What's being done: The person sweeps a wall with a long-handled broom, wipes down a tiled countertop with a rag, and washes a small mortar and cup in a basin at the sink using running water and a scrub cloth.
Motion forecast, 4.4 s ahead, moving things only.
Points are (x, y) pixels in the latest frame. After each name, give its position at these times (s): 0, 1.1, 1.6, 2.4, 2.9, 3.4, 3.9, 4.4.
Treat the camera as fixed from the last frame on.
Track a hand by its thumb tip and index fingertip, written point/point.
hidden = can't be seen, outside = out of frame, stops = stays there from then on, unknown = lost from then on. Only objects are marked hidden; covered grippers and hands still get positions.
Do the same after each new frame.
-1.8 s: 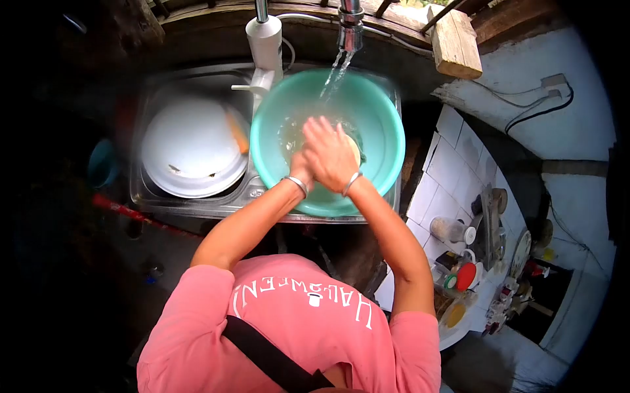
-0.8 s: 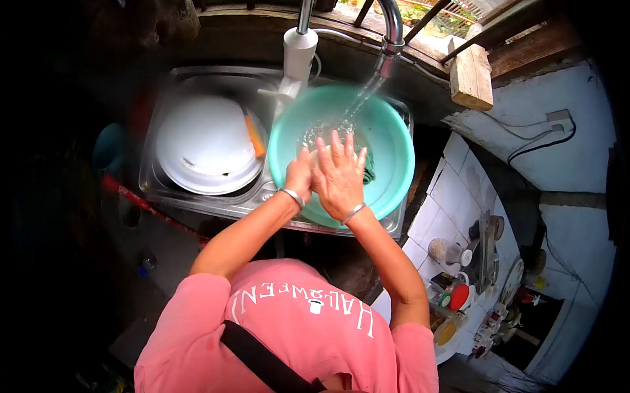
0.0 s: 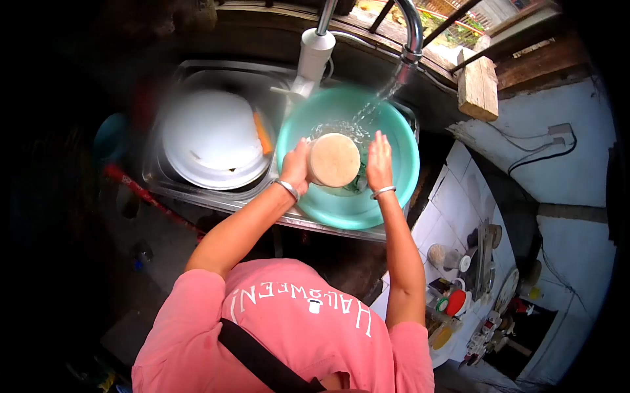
beige cup: (333, 160) (335, 152) (331, 160) (334, 161) (330, 161) (310, 146) (301, 144) (325, 159)
green scrub cloth: (360, 177) (349, 157) (357, 164) (365, 168) stops
steel wool scrubber: hidden hidden hidden hidden (469, 226) (406, 164) (331, 164) (351, 157)
left hand: (302, 140)/(314, 145) (306, 136)/(319, 145) (309, 137)/(320, 146) (320, 142)/(326, 143) (315, 147)/(321, 146) (288, 132)/(296, 131) (275, 127)/(288, 129) (303, 136)/(316, 142)
right hand: (358, 153)/(367, 133) (350, 161)/(354, 151) (363, 152)/(370, 148) (464, 244)/(465, 241) (462, 234)/(462, 230) (419, 177)/(414, 165) (327, 170)/(330, 162) (346, 163)/(349, 146)

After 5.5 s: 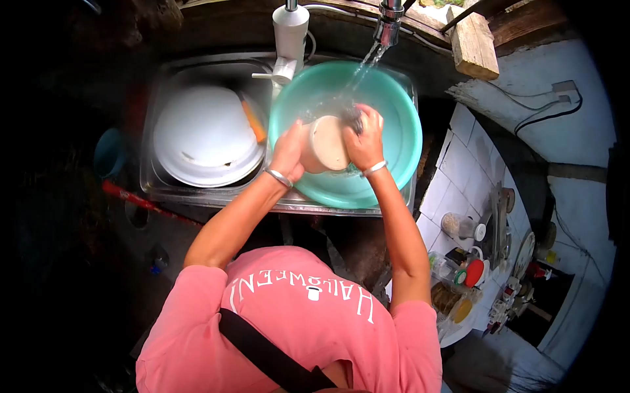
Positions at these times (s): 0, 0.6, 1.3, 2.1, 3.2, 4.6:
beige cup: (326, 143) (322, 134) (318, 111) (327, 114) (325, 105) (338, 140)
steel wool scrubber: (352, 120) (327, 145) (316, 121) (330, 128) (350, 137) (375, 119)
left hand: (297, 121)/(313, 124) (295, 121)/(311, 123) (297, 110)/(314, 108) (298, 117)/(315, 114) (304, 112)/(319, 104) (311, 103)/(325, 122)
right hand: (343, 131)/(350, 116) (328, 150)/(337, 130) (319, 124)/(336, 115) (319, 132)/(334, 126) (340, 130)/(340, 123) (368, 115)/(360, 110)

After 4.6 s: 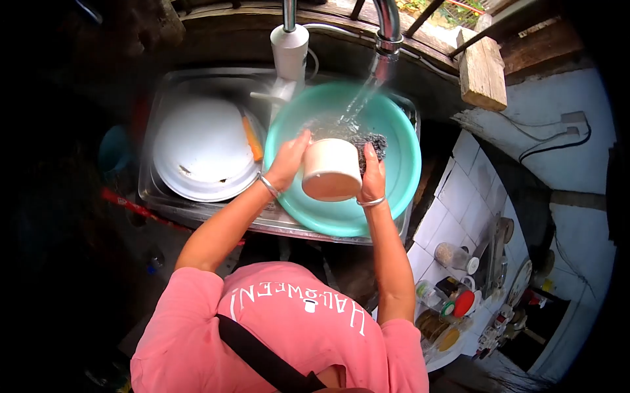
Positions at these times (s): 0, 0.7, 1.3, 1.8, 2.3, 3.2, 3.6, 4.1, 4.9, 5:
beige cup: (332, 169) (320, 174) (322, 168) (323, 166) (317, 143) (312, 128) (316, 124) (316, 137) (324, 155) (329, 148)
green scrub cloth: (359, 172) (359, 172) (359, 172) (359, 172) (359, 172) (324, 143) (342, 159) (340, 161) (347, 179) (342, 186)
steel wool scrubber: (371, 149) (344, 141) (346, 139) (343, 135) (312, 175) (318, 185) stops
left hand: (307, 130)/(320, 149) (323, 132)/(319, 150) (313, 158)/(318, 160) (316, 150)/(322, 153) (300, 128)/(310, 129) (300, 119)/(311, 114) (289, 115)/(304, 111) (303, 126)/(316, 122) (302, 138)/(317, 138) (302, 133)/(318, 133)
right hand: (364, 145)/(357, 138) (334, 148)/(335, 139) (338, 149)/(338, 142) (339, 141)/(342, 148) (321, 186)/(318, 167) (334, 156)/(331, 140) (343, 173)/(343, 154) (348, 169)/(349, 158) (363, 151)/(361, 149) (365, 156)/(366, 154)

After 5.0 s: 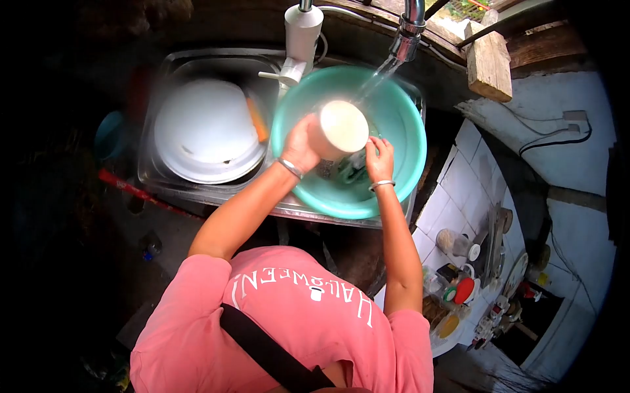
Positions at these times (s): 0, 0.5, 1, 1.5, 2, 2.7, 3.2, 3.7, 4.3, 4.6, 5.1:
beige cup: (338, 130) (377, 133) (358, 142) (338, 118) (336, 115) (340, 134) (346, 130) (343, 126) (331, 110) (353, 125) (368, 150)
green scrub cloth: (353, 167) (353, 167) (353, 167) (353, 167) (355, 161) (361, 132) (368, 127) (369, 126) (362, 160) (365, 167) (365, 167)
left hand: (311, 113)/(326, 115) (335, 126)/(332, 122) (335, 115)/(360, 124) (314, 98)/(339, 105) (313, 92)/(338, 101) (333, 105)/(353, 122) (333, 105)/(352, 116) (334, 103)/(352, 114) (311, 91)/(332, 94) (325, 104)/(346, 112) (324, 117)/(326, 108)
right hand: (372, 139)/(373, 137) (394, 143)/(390, 135) (342, 170)/(340, 158) (373, 146)/(373, 128) (375, 149)/(377, 142) (342, 171)/(335, 157) (346, 152)/(347, 143) (346, 152)/(342, 143) (372, 157)/(377, 145) (355, 153)/(360, 141) (352, 178)/(358, 165)

